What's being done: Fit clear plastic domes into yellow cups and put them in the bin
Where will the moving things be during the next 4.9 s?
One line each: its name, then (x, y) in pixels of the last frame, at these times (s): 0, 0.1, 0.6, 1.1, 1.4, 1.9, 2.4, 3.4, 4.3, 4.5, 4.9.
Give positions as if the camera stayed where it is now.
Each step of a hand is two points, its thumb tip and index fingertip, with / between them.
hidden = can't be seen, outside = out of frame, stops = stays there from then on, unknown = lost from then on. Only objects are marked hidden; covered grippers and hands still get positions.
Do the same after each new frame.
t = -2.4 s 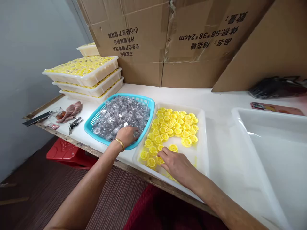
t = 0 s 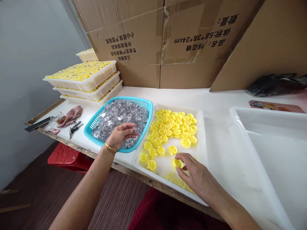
yellow plastic cup: (177, 164) (177, 164) (178, 160) (185, 158) (186, 158) (185, 157) stops
clear plastic dome: (136, 132) (136, 131) (154, 141) (176, 157) (177, 156) (169, 153) (172, 159) hidden (181, 154) (183, 154) (183, 155)
left hand: (135, 130)/(136, 126) (134, 130)/(136, 125) (153, 141)/(155, 136) (176, 154)/(172, 148) (177, 154)/(175, 148) (169, 152)/(170, 148) (172, 159)/(181, 158) (177, 164)/(189, 161) (183, 155)/(179, 149) (184, 155)/(179, 151) (187, 155)/(179, 153)
right hand: (180, 165)/(174, 159) (179, 166)/(174, 159) (176, 162)/(178, 156) (181, 159)/(185, 154) (180, 160)/(184, 152) (184, 160)/(184, 151) (183, 160)/(182, 151) (191, 153)/(188, 144) (187, 158)/(184, 149) (185, 158)/(183, 149) (185, 157)/(182, 149)

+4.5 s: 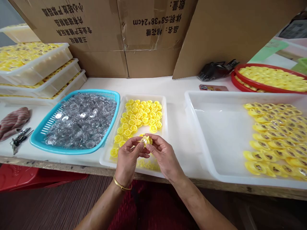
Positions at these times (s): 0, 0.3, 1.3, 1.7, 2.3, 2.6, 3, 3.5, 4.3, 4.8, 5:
left hand: (145, 141)/(143, 138) (147, 140)/(143, 140) (148, 144)/(144, 143) (148, 143)/(145, 145) (147, 145)/(143, 150) (146, 144)/(141, 150) (145, 144)/(140, 150) (146, 143)/(142, 148) (140, 140)/(141, 141) (148, 146)/(145, 141) (148, 149)/(147, 139)
right hand: (146, 144)/(145, 135) (146, 143)/(145, 136) (147, 143)/(144, 135) (147, 144)/(144, 136) (147, 144)/(144, 136) (146, 146)/(143, 136) (145, 146)/(142, 136) (146, 144)/(142, 140) (149, 133)/(149, 137) (146, 143)/(146, 134) (148, 149)/(146, 135)

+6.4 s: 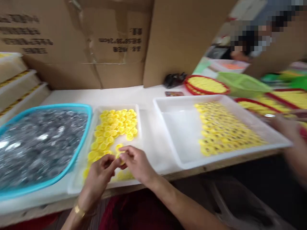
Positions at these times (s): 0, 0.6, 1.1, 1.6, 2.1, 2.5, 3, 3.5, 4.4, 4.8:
yellow plastic cup: (120, 155) (190, 131) (196, 134) (200, 136) stops
clear plastic dome: (155, 142) (190, 130) (196, 133) (196, 135) (195, 138) stops
yellow plastic cup: (119, 148) (119, 148) (119, 148) (119, 148) (119, 148) (120, 148) (123, 157) (123, 155) (123, 153) (121, 153)
left hand: (124, 157)/(120, 165) (116, 156)/(116, 153) (116, 159)/(116, 155) (118, 155)/(120, 156) (51, 153)/(58, 151) (51, 159)/(58, 155) (115, 159)/(121, 155) (117, 160)/(119, 156) (114, 160)/(115, 158) (116, 157)/(117, 160)
right hand: (120, 153)/(118, 149) (187, 127)/(185, 128) (195, 131)/(194, 129) (197, 130)/(196, 130) (126, 150)/(120, 146) (121, 151)/(117, 147) (122, 160)/(120, 155) (121, 160)/(121, 152) stops

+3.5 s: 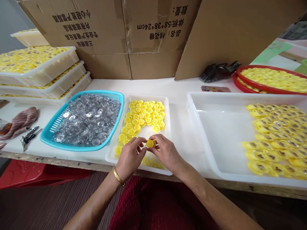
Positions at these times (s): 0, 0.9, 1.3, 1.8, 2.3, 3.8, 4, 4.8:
left hand: (145, 147)/(147, 144) (142, 146)/(143, 145) (144, 144)/(145, 147) (140, 142)/(142, 144) (142, 143)/(143, 143) (109, 129)/(110, 129) (108, 127)/(107, 127) (130, 132)/(133, 130)
right hand: (148, 148)/(149, 141) (148, 146)/(150, 139) (149, 147)/(149, 138) (148, 146)/(148, 135) (149, 145)/(148, 135) (142, 145)/(143, 139) (143, 146)/(144, 138) (145, 143)/(144, 137)

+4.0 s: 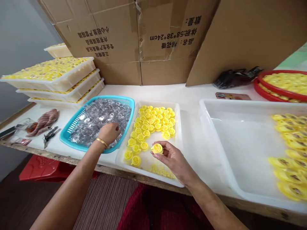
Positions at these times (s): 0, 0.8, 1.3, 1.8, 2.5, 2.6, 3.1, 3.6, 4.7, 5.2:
yellow plastic cup: (157, 149) (158, 148) (162, 147) (162, 147) (162, 148) (162, 148) (163, 149) (165, 149) (166, 152) (171, 152)
clear plastic dome: hidden (142, 141) (156, 149) (155, 150) (157, 149) (157, 149) (160, 148) (163, 148) (165, 151) (167, 148)
left hand: (119, 130)/(118, 131) (142, 138)/(144, 136) (157, 146)/(155, 138) (162, 153)/(158, 143) (161, 151)/(159, 142) (161, 150)/(159, 142) (164, 153)/(161, 145) (165, 152)/(167, 145) (169, 156)/(175, 149) (168, 154)/(173, 144)
right hand: (154, 152)/(155, 144) (156, 150)/(155, 144) (159, 150)/(158, 143) (160, 150)/(158, 143) (161, 149)/(156, 143) (161, 149)/(155, 142) (164, 147)/(157, 137) (169, 145)/(160, 147) (172, 142)/(157, 150) (174, 138)/(164, 151)

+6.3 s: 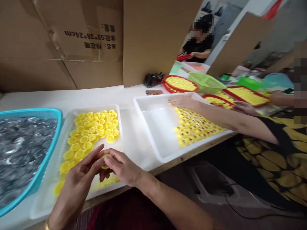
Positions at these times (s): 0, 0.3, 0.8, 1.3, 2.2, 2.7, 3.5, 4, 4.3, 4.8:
yellow plastic cup: (106, 160) (146, 131) (173, 122) stops
clear plastic dome: (132, 137) (146, 129) (174, 121) hidden hidden hidden (165, 128) stops
yellow plastic cup: hidden hidden hidden hidden (75, 188) (75, 188) (105, 165) (103, 164) (102, 165) (99, 161)
clear plastic dome: hidden hidden hidden hidden hidden hidden (11, 167) (7, 173) (20, 176) (56, 169)
left hand: (107, 156)/(104, 145) (94, 157)/(97, 150) (95, 169)/(97, 162) (73, 162)/(80, 157) (32, 178)/(37, 175) (29, 176)/(34, 176) (9, 172)/(20, 161) (13, 167)/(4, 170) (26, 166)/(22, 169) (61, 167)/(63, 166)
right hand: (103, 157)/(95, 158) (147, 128)/(142, 125) (171, 118)/(172, 117) (168, 113)/(167, 114) (87, 168)/(84, 160) (80, 187)/(75, 183) (108, 166)/(105, 164) (105, 166)/(99, 166) (105, 167)/(98, 165) (98, 165)/(94, 160)

